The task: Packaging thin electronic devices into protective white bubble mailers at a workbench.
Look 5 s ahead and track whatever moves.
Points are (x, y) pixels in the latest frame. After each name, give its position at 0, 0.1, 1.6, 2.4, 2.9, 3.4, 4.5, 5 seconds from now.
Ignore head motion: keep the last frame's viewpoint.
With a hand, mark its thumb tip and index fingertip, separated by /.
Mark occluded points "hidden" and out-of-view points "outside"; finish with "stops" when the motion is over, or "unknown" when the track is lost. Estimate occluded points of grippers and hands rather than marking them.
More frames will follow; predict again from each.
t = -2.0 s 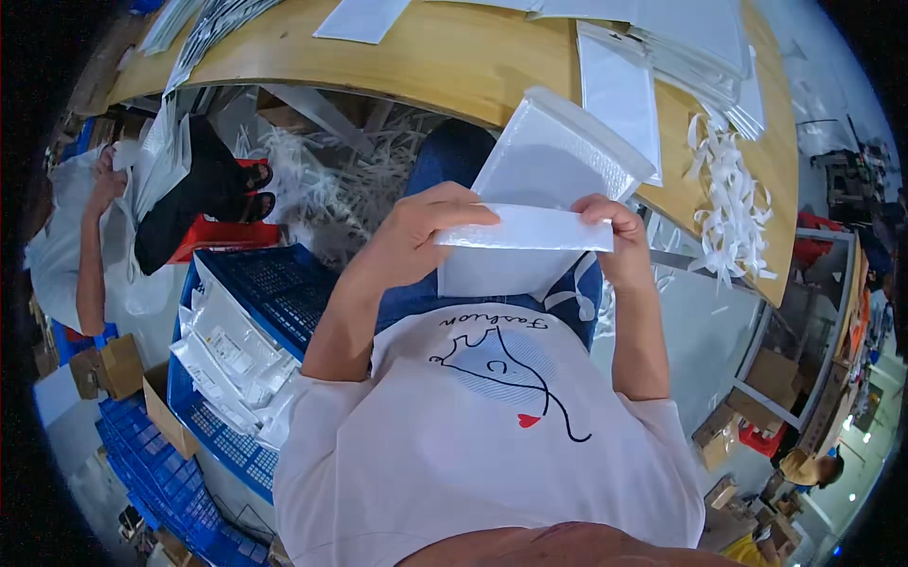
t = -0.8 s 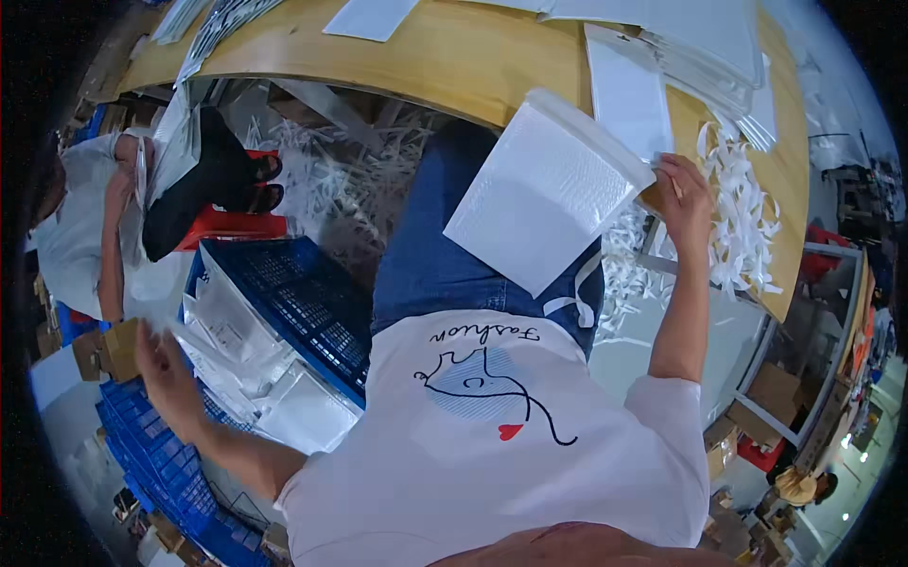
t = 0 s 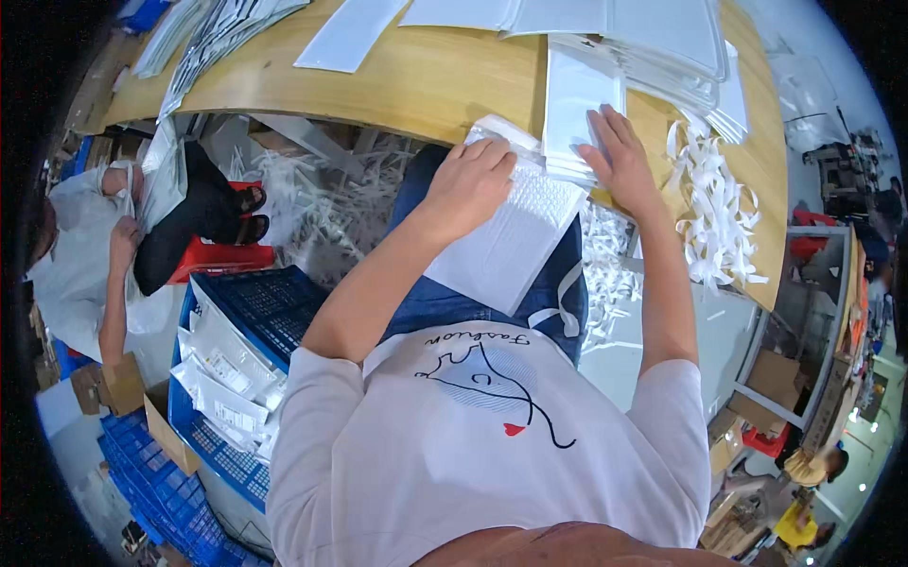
white bubble mailer: (508, 227) (501, 221) (409, 285) (393, 284) (399, 278) (390, 285) (490, 302) (496, 302)
thin black device in plastic sleeve: (585, 106) (582, 111) (539, 163) (520, 181) (479, 197) (410, 239) hidden hidden
left hand: (508, 179)/(512, 164) (493, 176)/(496, 161) (406, 258)/(403, 232) (377, 227)/(372, 189) (388, 209)/(398, 201) (380, 219)/(397, 207) (503, 248)/(510, 242) (513, 242)/(518, 229)
right hand: (599, 153)/(600, 121) (598, 173)/(596, 137) (664, 154)/(669, 108) (650, 181)/(646, 119) (610, 202)/(596, 146) (478, 278)/(468, 242) (536, 274)/(533, 250) (542, 230)/(532, 214)

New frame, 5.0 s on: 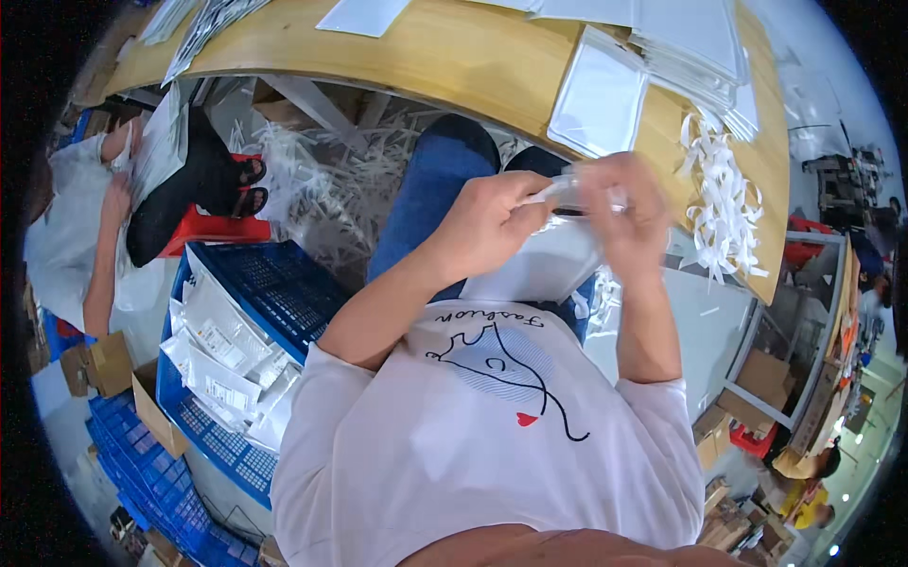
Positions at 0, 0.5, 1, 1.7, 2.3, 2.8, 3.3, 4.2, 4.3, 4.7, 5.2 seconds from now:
white bubble mailer: (543, 255) (552, 238) (543, 251) (351, 268) hidden hidden hidden hidden hidden hidden hidden
white bubble mailer: (586, 10) (586, 10) (586, 10) (586, 10) (586, 10) (586, 10) (586, 10) outside outside outside outside
stack of white bubble mailers: (688, 35) (688, 35) (688, 35) (688, 35) (688, 35) (688, 35) (688, 35) outside outside outside (723, 3)
left hand: (539, 211)/(544, 198) (515, 211)/(529, 195) (502, 235)/(523, 220) (253, 305)/(249, 273) (274, 222)/(263, 201) (457, 51)/(454, 11) (504, 15)/outside outside outside outside outside
right hand: (572, 199)/(565, 181) (618, 225)/(634, 179) (620, 231)/(620, 214) (614, 149)/(624, 120) (576, 158)/(592, 115) (743, 67)/(762, 69) (730, 44)/(759, 54) (715, 57)/(742, 72) (713, 59)/(739, 71) (717, 61)/(735, 73) (713, 60)/(730, 71)

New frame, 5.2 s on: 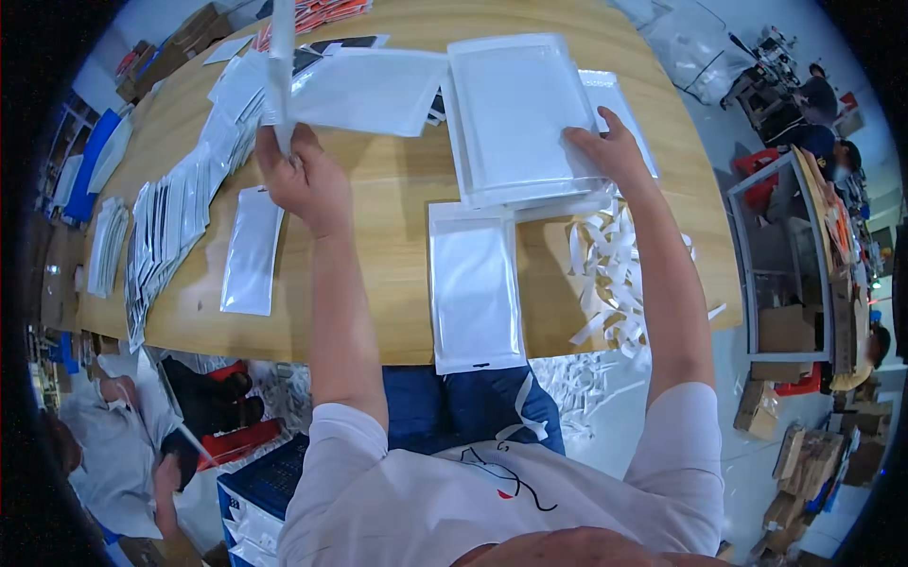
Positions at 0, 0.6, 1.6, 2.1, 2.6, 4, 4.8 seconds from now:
thin black device in plastic sleeve: (475, 288) (475, 288) (475, 288) (475, 288) (475, 288) (619, 267) (544, 202)
white bubble mailer: (281, 71) (527, 119) hidden hidden hidden hidden hidden
stack of white bubble mailers: (522, 120) (532, 124) (558, 122) (436, 210) (410, 250) (433, 396) (425, 435)
left hand: (286, 142)/(268, 126) (518, 190)/(528, 164) (517, 170)/(498, 120) (379, 331)/(362, 267) (390, 330)/(358, 269) (406, 408)/(389, 372) (380, 419)/(346, 405)
right hand: (570, 133)/(597, 119) (576, 131)/(588, 121) (623, 158)/(610, 143) (510, 310)/(507, 244) (467, 322)/(478, 258) (718, 272)/(715, 259) (695, 194)/(688, 182)

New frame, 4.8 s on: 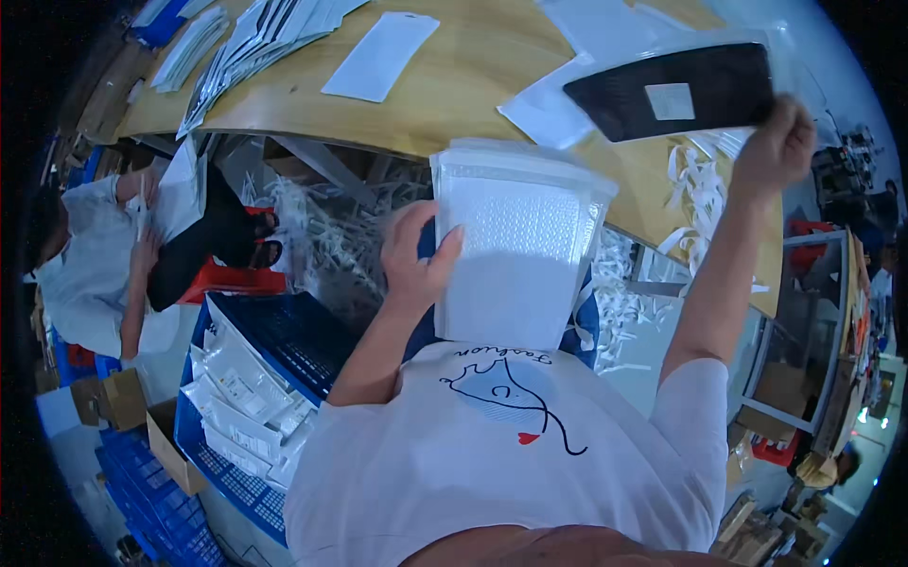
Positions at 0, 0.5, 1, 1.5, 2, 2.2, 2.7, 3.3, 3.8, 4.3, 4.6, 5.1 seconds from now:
thin black device in plastic sleeve: (678, 89) (634, 111) (618, 211) (543, 253) hidden hidden hidden hidden hidden hidden hidden hidden
thin black device in plastic sleeve: (546, 111) (546, 111) (546, 111) (546, 111) (546, 111) (546, 111) (546, 111) (546, 111) (546, 111) (601, 134) (637, 149) (648, 184)
stack of white bubble mailers: (516, 241) (506, 203) stops
white bubble mailer: hidden (545, 272) (522, 310) (535, 292) (532, 292) (539, 303) (538, 296) (528, 295) (541, 362) (336, 469) hidden hidden
white bubble mailer: hidden hidden hidden hidden hidden hidden hidden hidden (503, 266) (503, 266) (503, 266) (523, 282)
left hand: (453, 232)/(431, 196) (526, 240)/(531, 229) (463, 246)/(460, 215) (477, 244)/(497, 264) (508, 269)/(508, 269) (527, 277)/(528, 265) (500, 279)/(510, 262) (482, 274)/(493, 266) (466, 371)/(463, 370) (174, 394)/(154, 380) (440, 258)/(441, 231) (501, 226)/(505, 210)
right hand: (784, 107)/(780, 102) (761, 107)/(752, 101) (739, 179)/(735, 162) (607, 299)/(627, 258) (533, 284)/(539, 250) (539, 263)/(535, 252) (623, 276)/(638, 229) (632, 258)/(626, 249) (589, 112)/(587, 92) (600, 205)/(598, 176) (672, 189)/(674, 174) (761, 203)/(761, 193)

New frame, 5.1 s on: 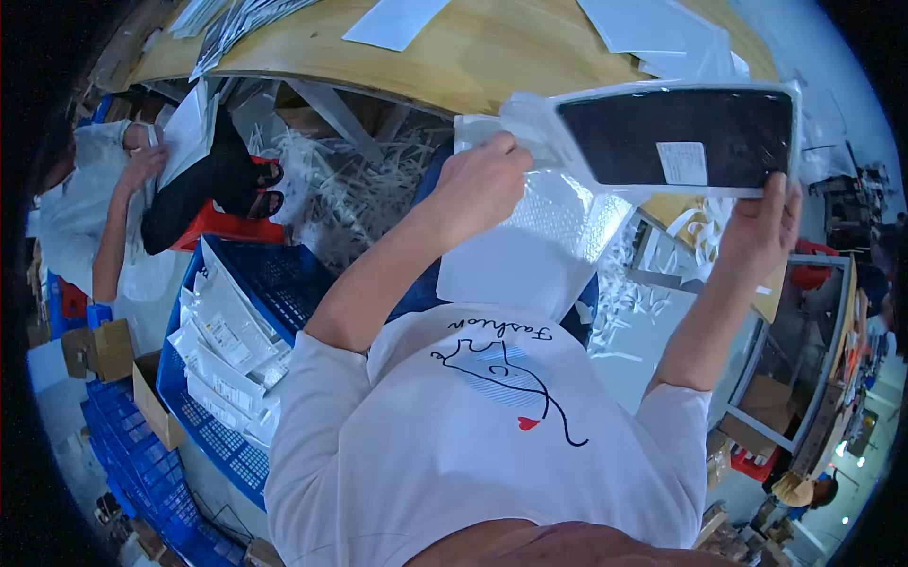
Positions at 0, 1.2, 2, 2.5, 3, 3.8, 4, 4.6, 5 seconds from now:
thin black device in plastic sleeve: (670, 137) (590, 203) (598, 212) (632, 184) (647, 196) (686, 211) (607, 216) hidden hidden
white bubble mailer: (528, 241) (525, 272) (531, 271) (539, 263) (539, 265) (526, 265) (511, 268) (433, 191) (432, 197)
left hand: (512, 182)/(518, 167) (482, 194)/(501, 196) (502, 188)/(517, 196) (508, 198)/(514, 206) (511, 199)/(502, 213) (522, 200)/(500, 214) (522, 199)/(496, 219) (417, 107)/(419, 142) (439, 159)/(442, 138)
right hand: (777, 194)/(778, 184) (688, 239)/(683, 202) (689, 239)/(685, 201) (729, 191)/(735, 167) (760, 209)/(765, 192) (768, 211)/(779, 196) (684, 215)/(682, 187) (454, 198)/(455, 152) (476, 142)/(473, 115)

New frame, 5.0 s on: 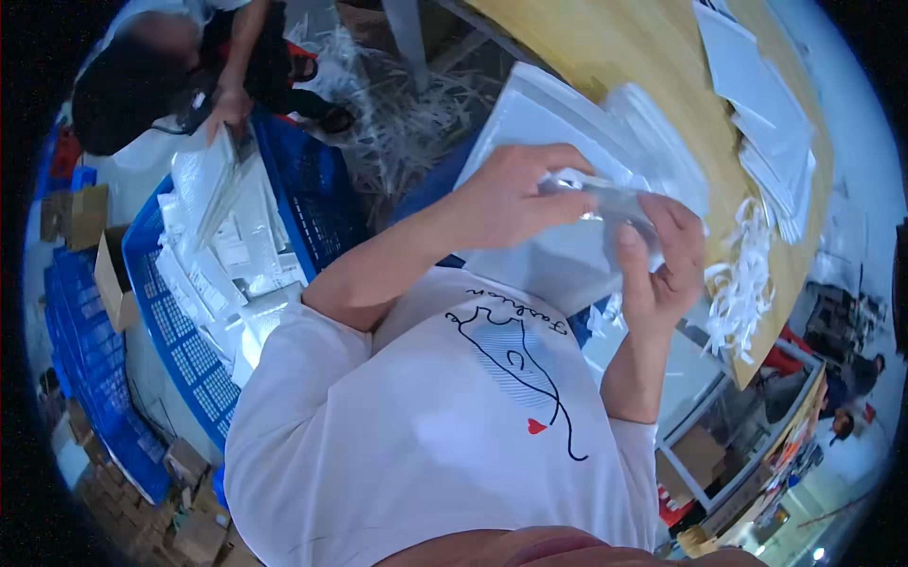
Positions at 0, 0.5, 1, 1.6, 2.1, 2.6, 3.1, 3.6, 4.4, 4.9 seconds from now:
thin device in white plastic sleeve: (591, 43) (591, 43) (591, 43) (591, 43) (591, 43) (591, 43) (591, 43) (591, 43) outside outside
stack of white bubble mailers: (585, 130) (585, 130) (585, 130) (585, 130) (585, 130) (585, 130) (602, 200) (614, 208) stops
white bubble mailer: (560, 248) (567, 252) (580, 253) (577, 259) (567, 245) (202, 215) hidden hidden hidden hidden
white adhesive backing strip: (603, 191) (729, 245) hidden hidden hidden hidden hidden hidden hidden hidden
left hand: (576, 210)/(583, 187) (580, 204)/(584, 191) (548, 209)/(560, 193) (515, 219)/(543, 218) (500, 192)/(524, 169) (162, 169)/(141, 133) (574, 214)/(568, 154) (581, 213)/(565, 170) outside outside
right hand: (623, 228)/(638, 207) (759, 281)/(753, 278) (645, 269)/(670, 231) (647, 266)/(654, 257) (684, 245)/(668, 228) (751, 207)/(745, 189) (654, 237)/(664, 229) (677, 217)/(674, 229) (738, 265)/(747, 255) (769, 261)/(776, 245)

